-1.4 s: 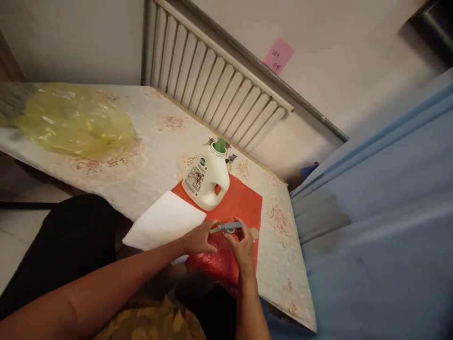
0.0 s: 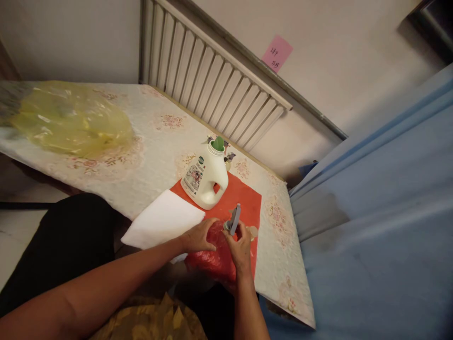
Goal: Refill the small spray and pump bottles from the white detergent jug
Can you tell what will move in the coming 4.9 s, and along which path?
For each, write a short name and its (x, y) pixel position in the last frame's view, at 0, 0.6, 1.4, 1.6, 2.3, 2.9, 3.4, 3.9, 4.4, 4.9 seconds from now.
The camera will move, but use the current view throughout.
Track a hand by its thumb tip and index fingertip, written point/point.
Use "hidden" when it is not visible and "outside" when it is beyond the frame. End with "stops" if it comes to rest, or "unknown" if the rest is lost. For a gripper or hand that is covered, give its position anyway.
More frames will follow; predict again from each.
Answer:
left hand: (214, 250)/(219, 220) (214, 250)/(218, 220) (214, 250)/(219, 220) (214, 250)/(219, 220) (214, 250)/(219, 221) (214, 250)/(219, 221) (213, 250)/(220, 220) (213, 251)/(220, 219) (200, 229)/(207, 220) (188, 212)/(187, 215)

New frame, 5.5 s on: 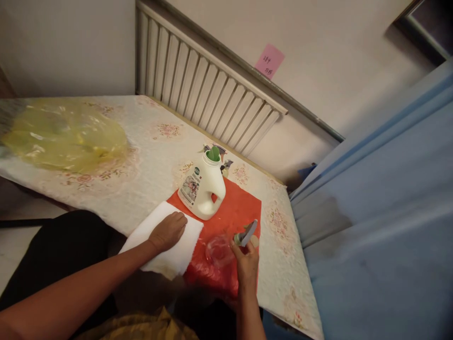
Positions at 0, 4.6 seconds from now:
clear pink spray bottle: (219, 249) (259, 196)
grey trigger spray head: (247, 234) (273, 183)
right hand: (232, 239)/(234, 236) (262, 193)/(265, 190)

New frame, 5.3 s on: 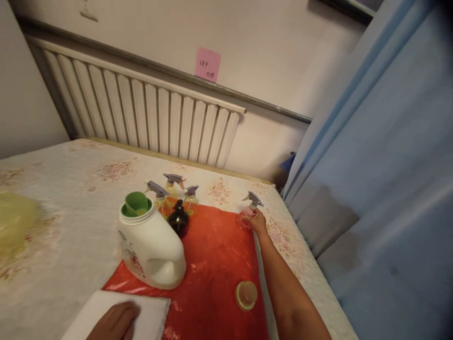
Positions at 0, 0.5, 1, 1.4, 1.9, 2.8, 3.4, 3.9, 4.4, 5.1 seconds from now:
dark green round bottle: (178, 222) (178, 222) (181, 221) (194, 230) (204, 283) outside outside outside (146, 320) (117, 335)
black pump head with tube: (179, 205) (179, 205) (179, 208) (203, 215) (224, 261) outside outside (205, 292) (188, 288) (130, 319)
right hand: (244, 215)/(248, 210) (232, 220)/(233, 217) (172, 218)/(174, 215) (194, 222)/(196, 222) (211, 271)/(215, 267) outside/(189, 330) (214, 339)/(218, 309) (205, 289)/(206, 289) (195, 288)/(205, 268) (151, 250)/(158, 255)

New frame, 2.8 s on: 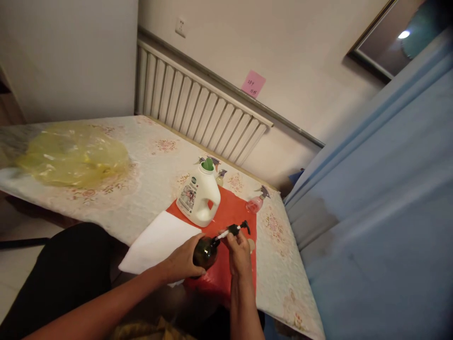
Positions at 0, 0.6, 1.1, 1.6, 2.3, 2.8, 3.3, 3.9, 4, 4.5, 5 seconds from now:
dark green round bottle: (205, 252) (203, 256) (192, 244) (196, 227) (182, 228) (182, 225) (190, 213) (192, 210) stops
black pump head with tube: (236, 230) (248, 228) (227, 227) (217, 223) (198, 216) (198, 216) (198, 216) (198, 216) (198, 216) hidden hidden
white detergent jug: (200, 195) (200, 195) (200, 195) (200, 195) (196, 190) (207, 172) (234, 205) (225, 235) (224, 236) (222, 237) (219, 238)
left hand: (200, 271)/(205, 234) (196, 276)/(203, 239) (187, 260)/(191, 227) (186, 238)/(200, 210) (169, 235)/(192, 214) (168, 232)/(193, 214) (182, 222)/(193, 200) stops
right hand: (229, 232)/(227, 228) (243, 229)/(242, 225) (225, 229)/(225, 230) (218, 227)/(224, 221) (202, 194)/(206, 198) (213, 175)/(218, 178) (246, 202)/(253, 208) (231, 228)/(240, 222) (231, 227)/(239, 221) (230, 225)/(236, 219) (226, 224)/(231, 218)

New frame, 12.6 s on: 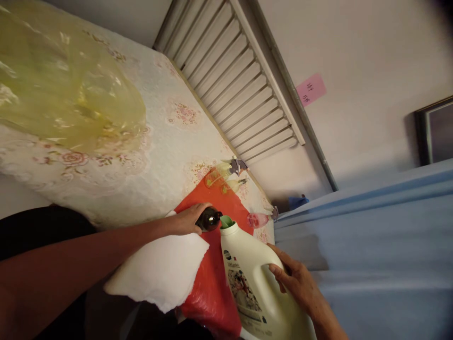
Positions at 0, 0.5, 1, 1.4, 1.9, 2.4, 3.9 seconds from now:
white detergent jug: (257, 278) (257, 278) (257, 278) (257, 278) (258, 278) (257, 279) (260, 218)
right hand: (269, 262)/(266, 246) (270, 262)/(266, 246) (270, 262)/(266, 246) (270, 262)/(266, 245) (269, 262)/(266, 246) (270, 262)/(266, 245) (276, 230)/(278, 222)

